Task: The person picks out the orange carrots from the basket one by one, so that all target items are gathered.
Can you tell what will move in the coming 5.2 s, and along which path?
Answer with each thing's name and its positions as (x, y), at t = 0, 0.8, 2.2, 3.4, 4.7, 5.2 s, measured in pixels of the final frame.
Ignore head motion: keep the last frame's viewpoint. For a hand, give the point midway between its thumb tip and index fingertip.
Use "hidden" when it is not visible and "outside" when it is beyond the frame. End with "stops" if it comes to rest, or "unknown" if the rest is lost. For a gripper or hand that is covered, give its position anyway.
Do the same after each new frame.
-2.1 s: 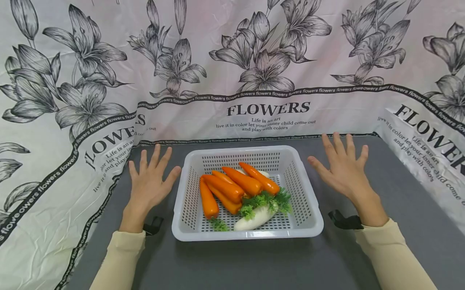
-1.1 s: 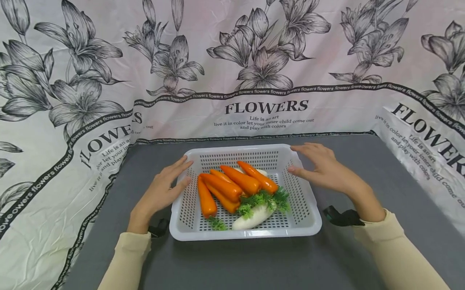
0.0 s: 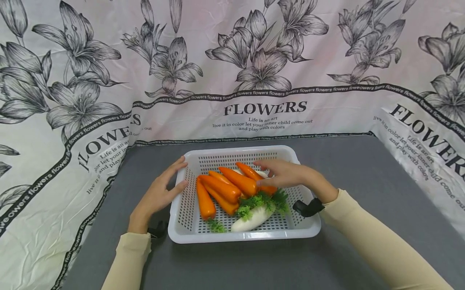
orange carrot: (256, 177) (255, 183) (260, 160) (305, 135) (302, 154) (301, 153)
right hand: (258, 173) (256, 182) (265, 161) (308, 137) (304, 154) (303, 154)

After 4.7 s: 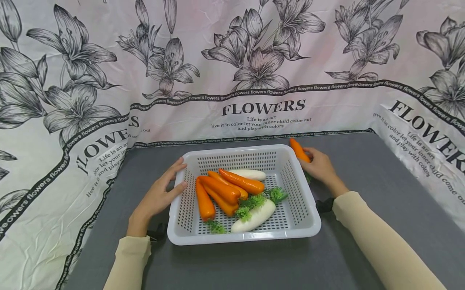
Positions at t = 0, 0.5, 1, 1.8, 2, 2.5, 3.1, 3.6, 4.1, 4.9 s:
right hand: (303, 153) (302, 152) (303, 153) (305, 153) (307, 153) (317, 144) (302, 129) (283, 130) (259, 145) (253, 169)

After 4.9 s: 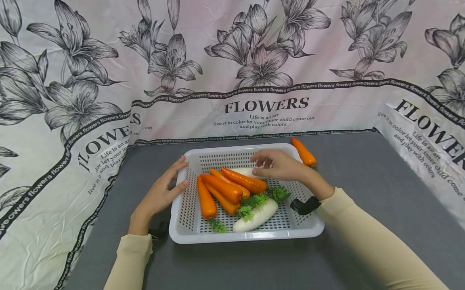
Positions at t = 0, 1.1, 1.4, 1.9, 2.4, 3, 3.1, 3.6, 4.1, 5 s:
orange carrot: (246, 181) (243, 179) (243, 179) (244, 180) (242, 177) (242, 173) (242, 171) (239, 168) (256, 148) (299, 132)
right hand: (255, 168) (254, 180) (253, 183) (253, 184) (251, 178) (251, 173) (251, 172) (249, 169) (266, 151) (306, 136)

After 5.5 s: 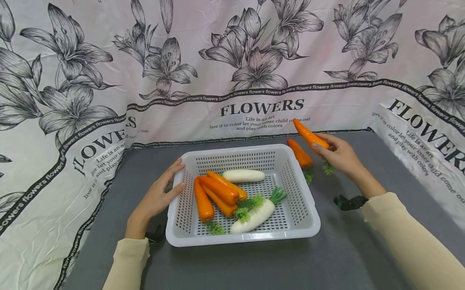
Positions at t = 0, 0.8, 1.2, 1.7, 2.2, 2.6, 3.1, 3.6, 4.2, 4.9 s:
orange carrot: (310, 136) (317, 146) (315, 148) (314, 149) stops
right hand: (316, 140) (322, 148) (321, 151) (321, 153) (321, 154) (320, 153) (321, 151) (328, 138) (311, 125) (276, 126)

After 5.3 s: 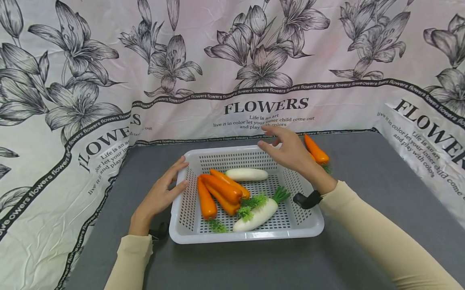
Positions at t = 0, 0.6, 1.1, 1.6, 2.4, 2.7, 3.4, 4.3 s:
orange carrot: (223, 188) (223, 188) (223, 188) (223, 188) (222, 187) (222, 186) (223, 183) (232, 169)
right hand: (264, 136) (247, 152) (236, 167) (228, 178) (228, 190) (227, 190) (231, 188) (239, 175)

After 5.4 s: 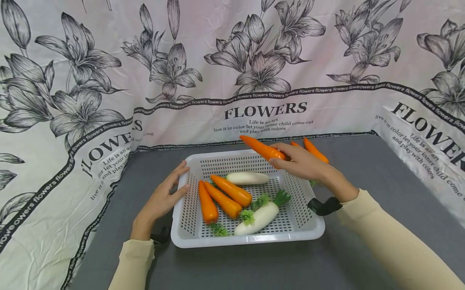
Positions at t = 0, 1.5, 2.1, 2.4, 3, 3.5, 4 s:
orange carrot: (264, 150) (322, 138) (334, 142) (335, 146) (333, 149) stops
right hand: (271, 155) (327, 144) (339, 148) (341, 152) (339, 158) stops

